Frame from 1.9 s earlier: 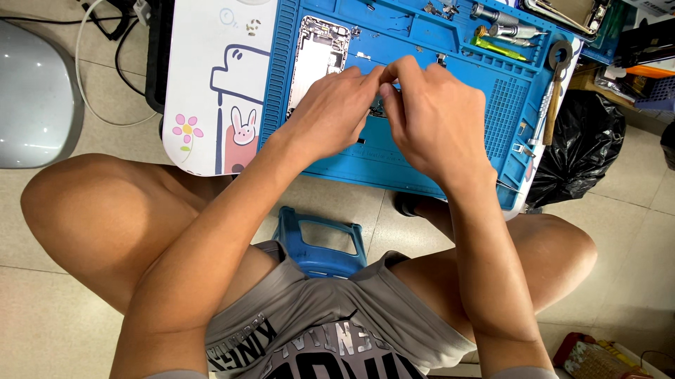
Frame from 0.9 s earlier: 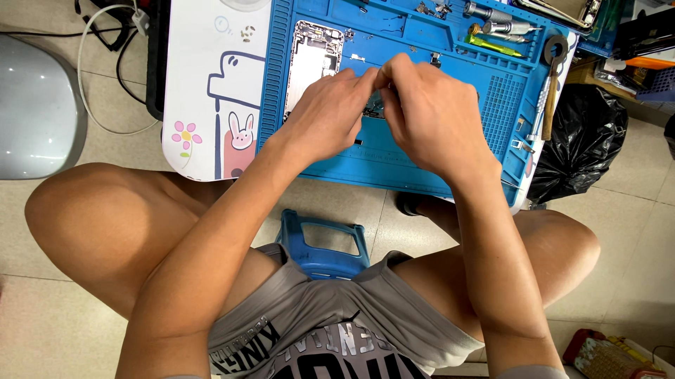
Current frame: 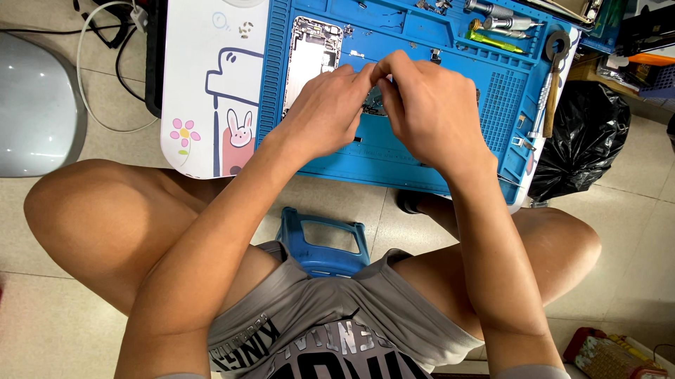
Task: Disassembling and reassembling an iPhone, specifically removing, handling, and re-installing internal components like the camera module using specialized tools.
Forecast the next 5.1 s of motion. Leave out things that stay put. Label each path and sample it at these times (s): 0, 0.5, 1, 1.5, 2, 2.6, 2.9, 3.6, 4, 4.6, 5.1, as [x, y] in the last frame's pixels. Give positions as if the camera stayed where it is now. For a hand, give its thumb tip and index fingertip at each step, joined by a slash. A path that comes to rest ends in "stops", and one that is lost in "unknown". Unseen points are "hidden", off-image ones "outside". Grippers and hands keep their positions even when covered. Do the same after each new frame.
silver iPhone rear housing: [377, 102] [372, 103] [375, 101] [375, 98] [377, 99] [378, 103] [382, 102] [399, 102] stops
blue precision screwdriver: hidden hidden hidden hidden hidden hidden [407, 78] [531, 74] [560, 99] [547, 97] [542, 95]
left hand: [354, 104]/[370, 84] [355, 103]/[368, 86] [359, 105]/[368, 86] [358, 105]/[376, 73] [357, 101]/[372, 81] [359, 106]/[372, 84] [356, 104]/[377, 80] [357, 100]/[385, 80] stops
right hand: [386, 80]/[382, 78] [376, 79]/[390, 79] [385, 77]/[391, 71] [385, 74]/[383, 63] [381, 75]/[387, 68] [378, 75]/[394, 76] [386, 72]/[403, 79] [522, 62]/[538, 59] [554, 91]/[551, 88] [546, 83]/[538, 88] [541, 80]/[535, 85]

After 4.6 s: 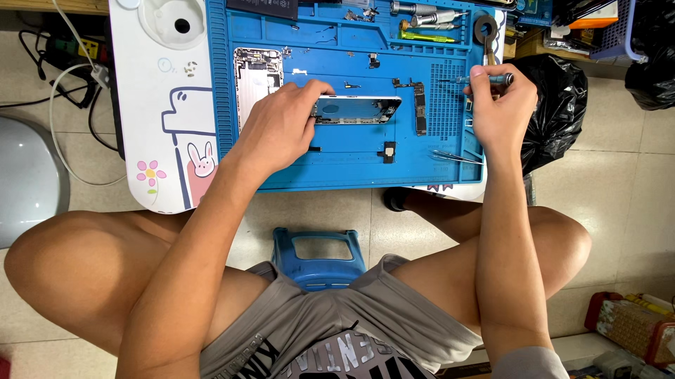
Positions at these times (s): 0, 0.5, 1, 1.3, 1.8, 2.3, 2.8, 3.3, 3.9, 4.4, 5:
blue precision screwdriver: [481, 80] [476, 78] [411, 99] [398, 98] [394, 100] [390, 102] [389, 100] [388, 100] [394, 95] stops
left hand: [308, 118]/[328, 92] [307, 119]/[327, 93] [304, 123]/[327, 105] [304, 124]/[326, 111] [306, 125]/[326, 115] [314, 130]/[329, 113] [337, 101]/[339, 93] [336, 97]/[339, 93] [338, 96]/[343, 89] stops
right hand: [476, 67]/[472, 73] [471, 66]/[468, 71] [402, 85]/[401, 94] [391, 86]/[390, 92] [388, 88]/[388, 93] [377, 90]/[380, 93] [378, 88]/[380, 91] [378, 89]/[379, 91] [389, 80]/[384, 90] stops

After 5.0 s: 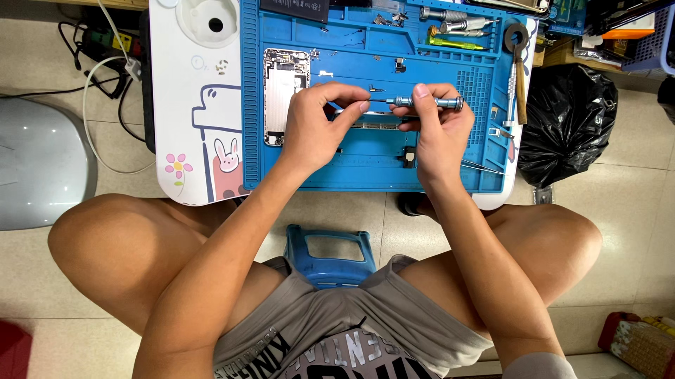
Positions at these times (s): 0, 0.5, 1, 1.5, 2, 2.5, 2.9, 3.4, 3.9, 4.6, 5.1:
blue precision screwdriver: [419, 102] [419, 102] [419, 102] [419, 103] [419, 103] [420, 103] [420, 102] [421, 102] [419, 98] [415, 115] [382, 123]
left hand: [366, 103]/[371, 95] [365, 102]/[371, 94] [364, 101]/[369, 94] [363, 101]/[370, 95] [365, 102]/[372, 97] [365, 103]/[370, 85] [364, 102]/[368, 90] [364, 102]/[367, 93] [329, 115]/[334, 110] [330, 113]/[331, 118] [337, 114]/[325, 116]
right hand: [419, 87]/[412, 97] [419, 86]/[413, 97] [420, 87]/[413, 97] [420, 86]/[413, 98] [419, 87]/[413, 99] [421, 87]/[414, 97] [422, 86]/[415, 96] [423, 86]/[417, 94] [419, 85]/[417, 90] [438, 95]/[413, 110] [365, 111]/[374, 120]

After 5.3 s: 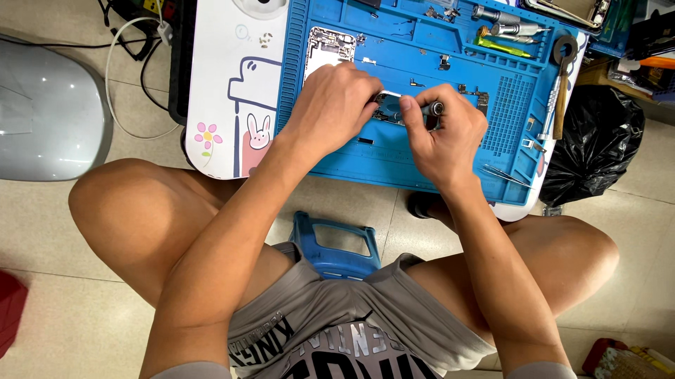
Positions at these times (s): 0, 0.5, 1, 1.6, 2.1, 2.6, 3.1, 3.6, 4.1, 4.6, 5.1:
silver iPhone rear housing: [397, 108] [391, 107] [391, 107] [387, 109] [387, 113] [383, 112] stops
blue precision screwdriver: [424, 111] [418, 101] [420, 97] [413, 97] [405, 99] hidden hidden hidden hidden hidden hidden
right hand: [407, 95]/[415, 108] [399, 86]/[409, 99] [399, 83]/[408, 97] [391, 89]/[411, 79] [391, 92]/[393, 93] [387, 94]/[390, 92] [397, 98]/[391, 91] [391, 93]/[393, 95] [391, 99]/[392, 91] [393, 98]/[392, 97] [387, 96]/[395, 99]

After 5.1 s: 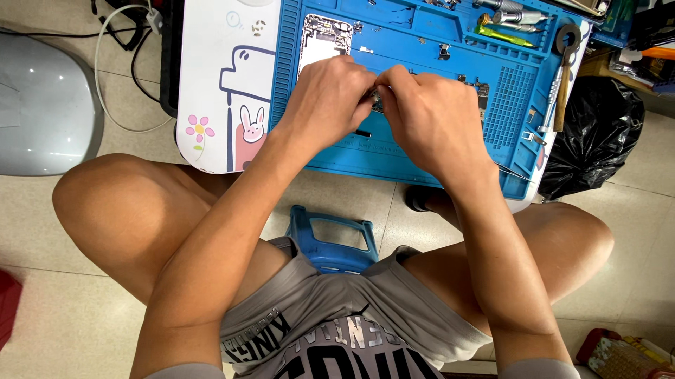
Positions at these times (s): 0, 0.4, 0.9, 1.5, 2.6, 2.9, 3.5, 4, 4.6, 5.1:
silver iPhone rear housing: [378, 100] [379, 100] [374, 98] [381, 101] [413, 99] [458, 77] [419, 129] [431, 117] [433, 118] [432, 126]
blue precision screwdriver: hidden hidden hidden hidden [478, 106] [600, 113] [462, 134] [462, 120] [471, 128] [464, 125]
left hand: [367, 93]/[357, 100] [368, 92]/[358, 101] [369, 90]/[358, 99] [369, 92]/[359, 98] [379, 89]/[363, 97] [398, 56]/[376, 76] [416, 70]/[435, 69] [403, 75]/[422, 46] [402, 77]/[421, 52] [409, 79]/[426, 49]
right hand: [386, 85]/[395, 88] [386, 85]/[398, 86] [380, 92]/[388, 86] [390, 88]/[394, 85] [467, 102]/[471, 101] [658, 86]/[613, 100] [431, 131]/[457, 157] [440, 119]/[437, 138] [446, 121]/[463, 151] [441, 126]/[424, 131]

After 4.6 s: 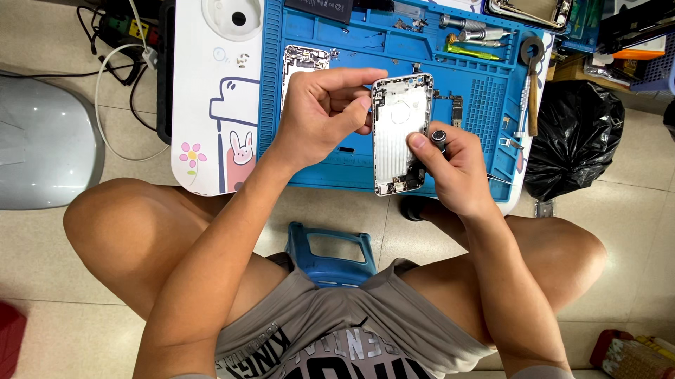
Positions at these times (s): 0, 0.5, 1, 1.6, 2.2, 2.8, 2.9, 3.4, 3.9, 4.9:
silver iPhone rear housing: [402, 134] [402, 141] [400, 150] [408, 135] [410, 131] [409, 123] [409, 121] [393, 122] [392, 123] [413, 104]
blue precision screwdriver: [439, 141] [433, 138] [427, 142] [440, 136] [444, 138] [444, 134] [444, 134] [428, 145] [429, 143] [446, 126]
left hand: [369, 100]/[385, 76] [372, 102]/[387, 75] [372, 106]/[386, 86] [379, 112]/[389, 70] [382, 110]/[391, 78] [381, 111]/[391, 79] [382, 109]/[388, 75] [365, 91]/[367, 73] [361, 91]/[366, 75] [396, 114]/[394, 91]
right hand: [416, 136]/[434, 163] [413, 141]/[399, 146] [408, 148]/[392, 153] [418, 137]/[418, 157] [419, 131]/[422, 159] [418, 123]/[419, 153] [421, 123]/[422, 153] [406, 126]/[419, 155] [403, 127]/[413, 154] [426, 118]/[416, 137]

